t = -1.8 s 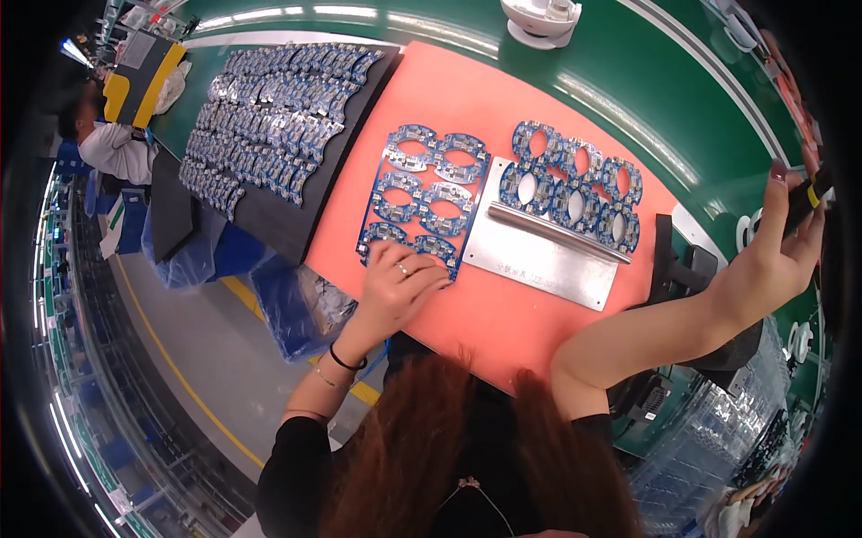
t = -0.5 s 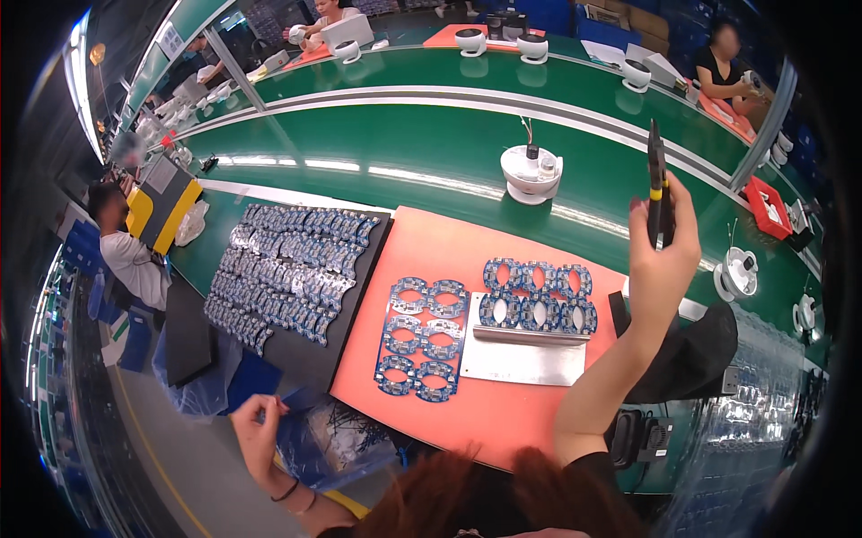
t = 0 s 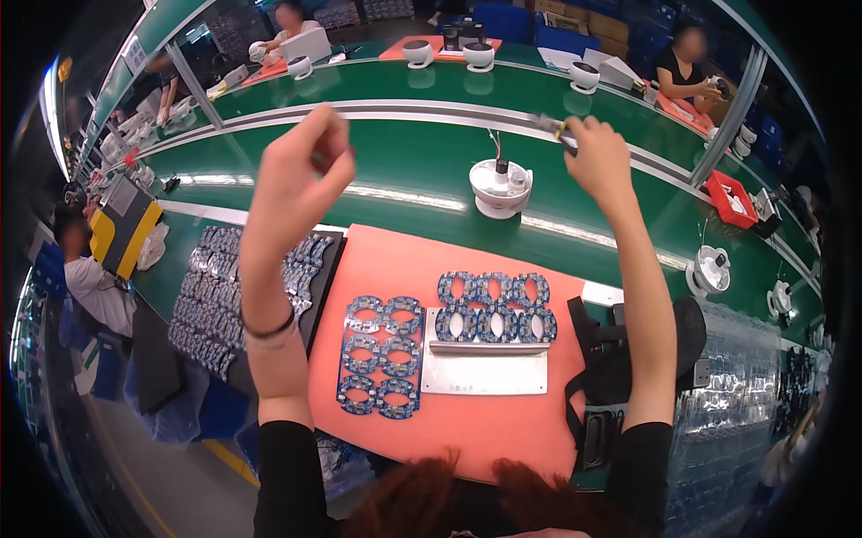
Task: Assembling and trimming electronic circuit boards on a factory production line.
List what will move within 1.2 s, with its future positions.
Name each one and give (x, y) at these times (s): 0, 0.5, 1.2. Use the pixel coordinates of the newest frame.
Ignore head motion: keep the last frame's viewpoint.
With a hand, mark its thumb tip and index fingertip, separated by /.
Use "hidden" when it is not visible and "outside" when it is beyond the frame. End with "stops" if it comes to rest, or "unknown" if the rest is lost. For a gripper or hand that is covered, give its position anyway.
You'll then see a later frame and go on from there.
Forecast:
black and yellow cutting pliers: (558, 132) (550, 160) (559, 170)
left hand: (350, 157)/(343, 155) (492, 163)/(488, 154) (522, 164)/(517, 163)
right hand: (573, 148)/(573, 124) (569, 166)/(559, 147) (576, 171)/(562, 159)

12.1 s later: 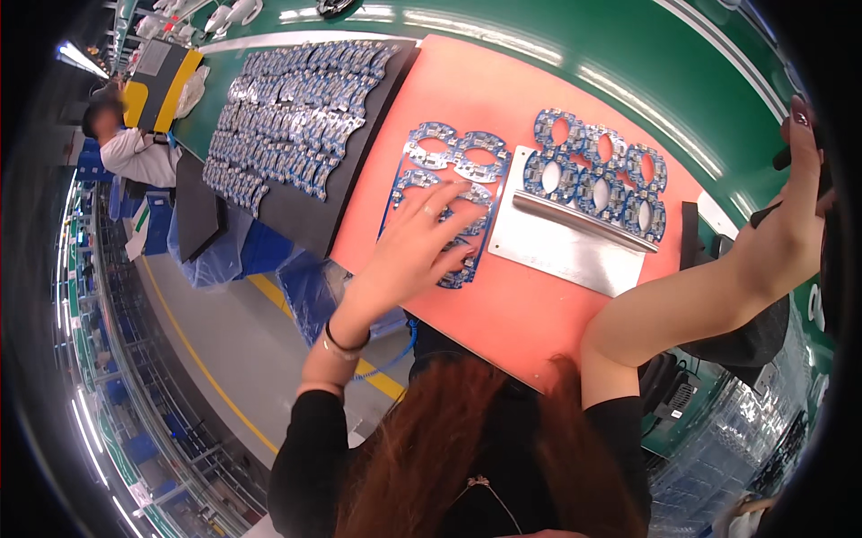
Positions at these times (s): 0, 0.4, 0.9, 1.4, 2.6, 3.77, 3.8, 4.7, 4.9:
blue six-ring circuit board panel: (448, 199) (436, 220) (387, 147) (530, 154) (623, 202) (618, 174) (618, 173) (544, 135) (562, 138)
left hand: (459, 237)/(469, 205) (469, 185)/(472, 142) (252, 152)/(235, 139) (405, 107)/(393, 98) (534, 157)/(524, 143) (647, 121)/(626, 103) (645, 120)/(623, 103) (545, 90)/(538, 80) (543, 113)/(535, 97)

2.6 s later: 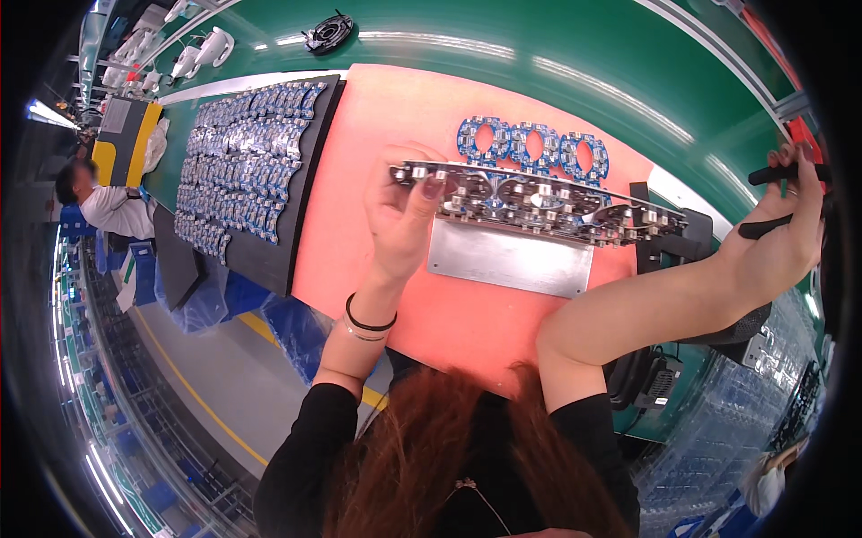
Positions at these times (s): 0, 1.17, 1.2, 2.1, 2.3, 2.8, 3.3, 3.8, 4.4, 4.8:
black and yellow cutting pliers: hidden hidden hidden hidden hidden (817, 187) (778, 165) (811, 169) hidden hidden
blue six-ring circuit board panel: (539, 204) (544, 172) (545, 170) (472, 144) (483, 146) (461, 147) (461, 147) (461, 147) (463, 114) (450, 91)
left hand: (433, 179)/(426, 166) (567, 109)/(544, 96) (566, 108)/(542, 96) (466, 99)/(461, 89) (460, 125)/(451, 110) (406, 210)/(389, 239) (247, 353)/(257, 368) (369, 225)/(376, 227) (406, 153)/(402, 154) (333, 106)/(344, 104)

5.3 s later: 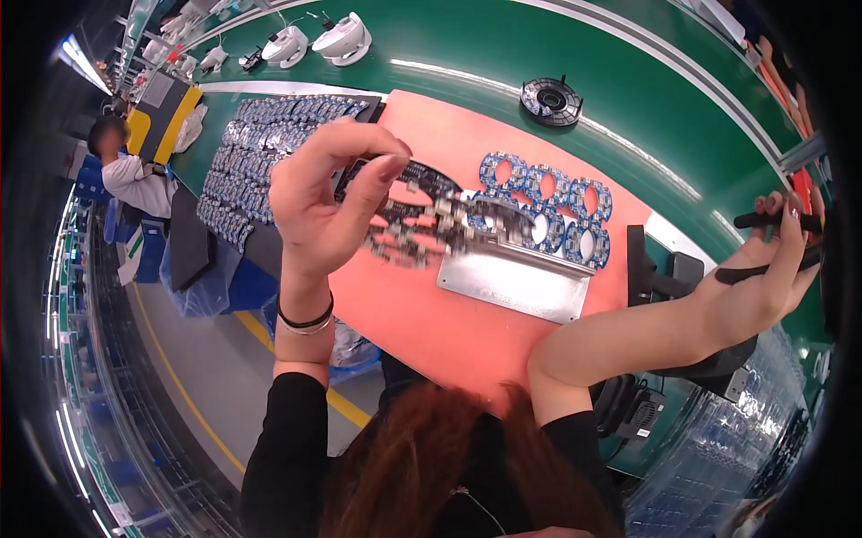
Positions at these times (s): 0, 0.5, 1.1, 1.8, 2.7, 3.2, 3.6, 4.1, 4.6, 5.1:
black and yellow cutting pliers: (805, 234) (800, 231) (800, 223) (798, 219) (799, 218) (798, 217) (800, 218) stops
blue six-ring circuit board panel: (428, 213) (448, 188) (453, 188) (459, 184) (463, 197) (467, 201) (469, 198) (474, 193) (477, 195) (380, 183)
left hand: (386, 154)/(388, 145) (427, 135)/(428, 131) (441, 139)/(437, 134) (449, 136)/(446, 131) (454, 160)/(455, 154) (460, 166)/(461, 159) (465, 163)/(467, 155) (472, 159)/(474, 150) (478, 162)/(479, 152) (545, 210)/(546, 196)
right hand: (793, 214)/(804, 190) (792, 209)/(800, 188) (790, 202)/(793, 183) (791, 198)/(787, 175) (792, 199)/(791, 175) (790, 196)/(789, 172) (788, 196)/(790, 176) (786, 194)/(791, 176) (787, 199)/(792, 182) (786, 201)/(794, 182)

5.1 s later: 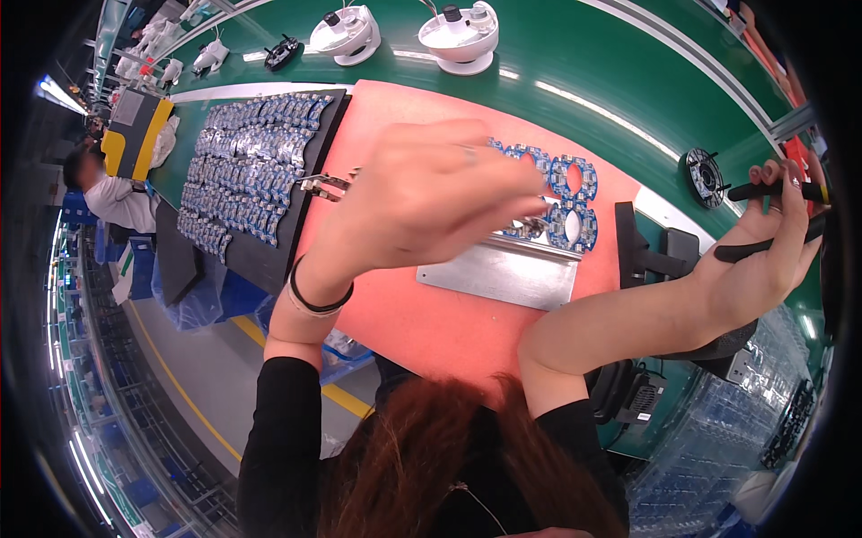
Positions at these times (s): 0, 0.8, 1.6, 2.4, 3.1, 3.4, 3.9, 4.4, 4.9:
black and yellow cutting pliers: (810, 206) (816, 231) (815, 228) (810, 229) (813, 217) hidden (699, 11) (656, 62) (659, 88)
blue six-ring circuit board panel: (337, 187) (478, 179) (516, 193) stops
left hand: (519, 200)/(518, 185) (629, 232)/(637, 220) (596, 154)/(591, 139) (450, 199)/(427, 204) (238, 344)/(249, 353) (277, 343)/(289, 354) (336, 365)/(372, 328) (625, 100)/(602, 97) (639, 98)/(629, 103)
right hand: (791, 180)/(798, 159) (800, 201)/(808, 175) (798, 198)/(804, 181) (797, 201)/(804, 181) (796, 181)/(805, 167) unknown

